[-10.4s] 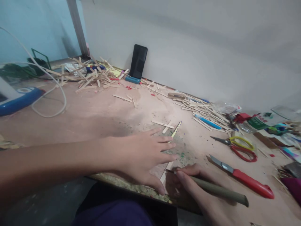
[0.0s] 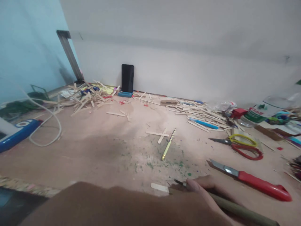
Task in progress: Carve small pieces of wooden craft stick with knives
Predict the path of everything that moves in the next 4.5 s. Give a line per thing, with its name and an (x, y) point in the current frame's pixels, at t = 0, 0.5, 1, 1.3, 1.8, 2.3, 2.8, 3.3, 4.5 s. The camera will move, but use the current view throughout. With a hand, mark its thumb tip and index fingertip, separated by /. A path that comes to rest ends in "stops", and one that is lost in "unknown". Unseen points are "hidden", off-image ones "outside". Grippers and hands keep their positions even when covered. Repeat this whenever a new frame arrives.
olive-handled carving knife: hidden hidden (186, 202) (36, 206) (105, 182) (166, 137) (162, 153) (158, 162) (138, 167)

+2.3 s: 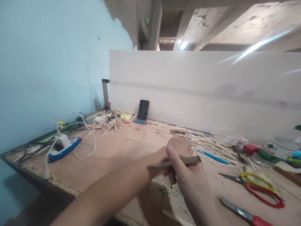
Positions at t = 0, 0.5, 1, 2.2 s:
olive-handled carving knife: (179, 163) (176, 173) (174, 178) (157, 185)
left hand: (194, 153)/(189, 149) (200, 160)/(195, 155) (208, 163)/(201, 159) (207, 145)/(201, 142)
right hand: (158, 146)/(158, 168) (159, 156)/(161, 181) (160, 163)/(164, 189) (159, 175)/(145, 159)

